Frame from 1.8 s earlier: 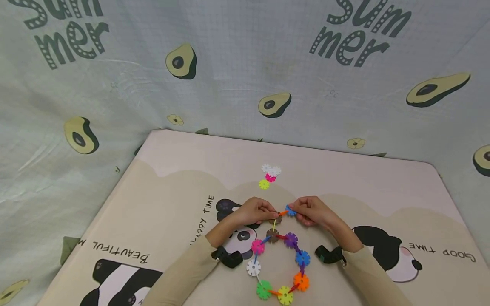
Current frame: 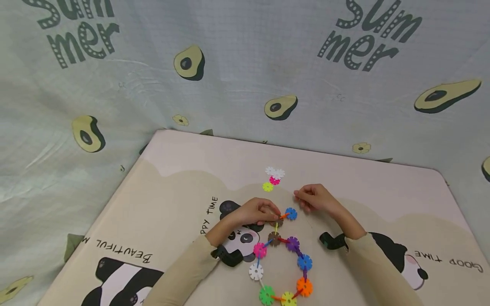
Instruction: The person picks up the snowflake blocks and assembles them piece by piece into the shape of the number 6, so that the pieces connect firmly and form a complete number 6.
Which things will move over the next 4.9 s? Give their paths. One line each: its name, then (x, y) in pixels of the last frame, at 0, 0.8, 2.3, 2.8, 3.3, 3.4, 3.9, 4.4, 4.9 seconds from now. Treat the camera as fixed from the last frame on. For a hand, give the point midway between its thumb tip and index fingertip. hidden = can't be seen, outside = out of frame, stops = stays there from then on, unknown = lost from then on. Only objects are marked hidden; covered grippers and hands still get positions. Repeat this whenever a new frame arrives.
white snowflake block: (276, 175) (275, 175) (297, 205) (301, 211) (299, 215) stops
right hand: (292, 197) (274, 175) (295, 207) (298, 213) (297, 216) (296, 217) (297, 217) (296, 217) (292, 218)

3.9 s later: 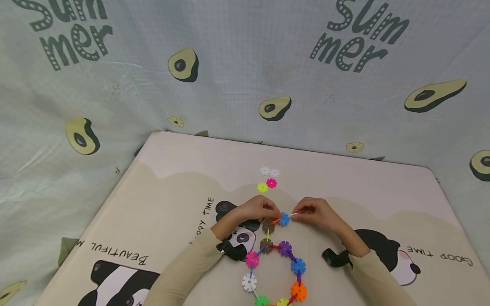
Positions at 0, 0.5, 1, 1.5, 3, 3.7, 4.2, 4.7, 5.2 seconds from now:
pink snowflake block: (272, 183) (272, 183) (272, 183) (272, 183) (280, 194) (296, 204) (297, 212) stops
right hand: (291, 216) (290, 216) (287, 217) (286, 205) (278, 193) (292, 201) (294, 210) stops

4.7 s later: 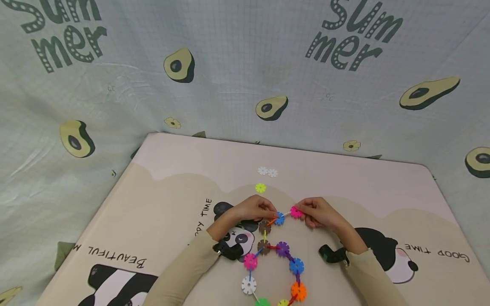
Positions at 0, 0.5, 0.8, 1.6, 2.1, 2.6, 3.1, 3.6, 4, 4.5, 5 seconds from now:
pink snowflake block: (296, 212) (296, 214) (296, 215) (293, 215) (289, 209) (287, 207) (287, 207) (287, 208) (287, 207) (289, 210) (287, 213)
yellow snowflake block: (260, 188) (260, 188) (260, 188) (260, 188) (260, 188) (260, 188) (259, 187) (264, 191) (277, 191) (292, 199) (293, 202)
left hand: (273, 217) (274, 217) (274, 215) (272, 215) (270, 215) (270, 212) (271, 213) (270, 213) (272, 209) (278, 205) (282, 209)
right hand: (292, 209) (291, 211) (292, 212) (288, 213) (292, 207) (270, 191) (256, 188) (261, 191) (273, 188) (290, 197) (292, 201)

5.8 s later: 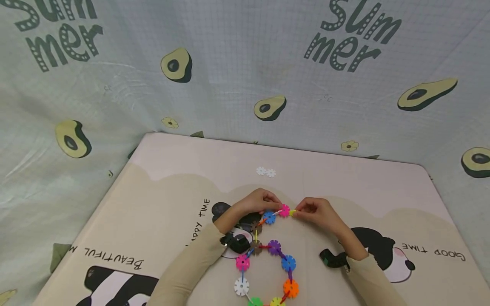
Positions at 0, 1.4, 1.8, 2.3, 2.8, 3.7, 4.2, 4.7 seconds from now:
right hand: (293, 213) (287, 215) (286, 215) (286, 215) (284, 214) (265, 172) (260, 171) (267, 173)

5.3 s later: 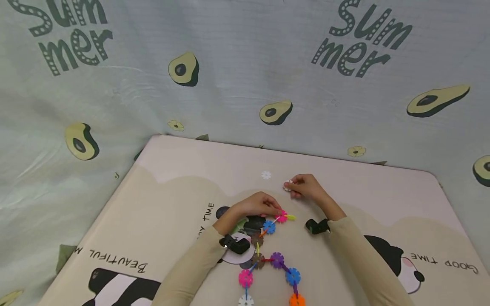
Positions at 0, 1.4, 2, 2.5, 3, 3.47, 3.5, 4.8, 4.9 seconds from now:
white snowflake block: (288, 185) (299, 213) (298, 215) (297, 213) stops
right hand: (284, 187) (299, 214) (296, 215) (295, 212) (294, 213) (294, 212) (294, 212) (284, 190) (279, 187)

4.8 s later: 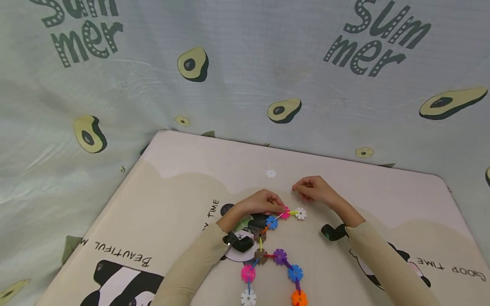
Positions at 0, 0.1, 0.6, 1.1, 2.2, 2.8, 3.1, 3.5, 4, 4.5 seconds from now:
white snowflake block: (271, 173) (271, 173) (271, 173) (272, 175) (298, 196) (312, 208) (312, 208) stops
right hand: (291, 190) (286, 186) (274, 174) (269, 176) (297, 195) (312, 208) (311, 209) (310, 215) stops

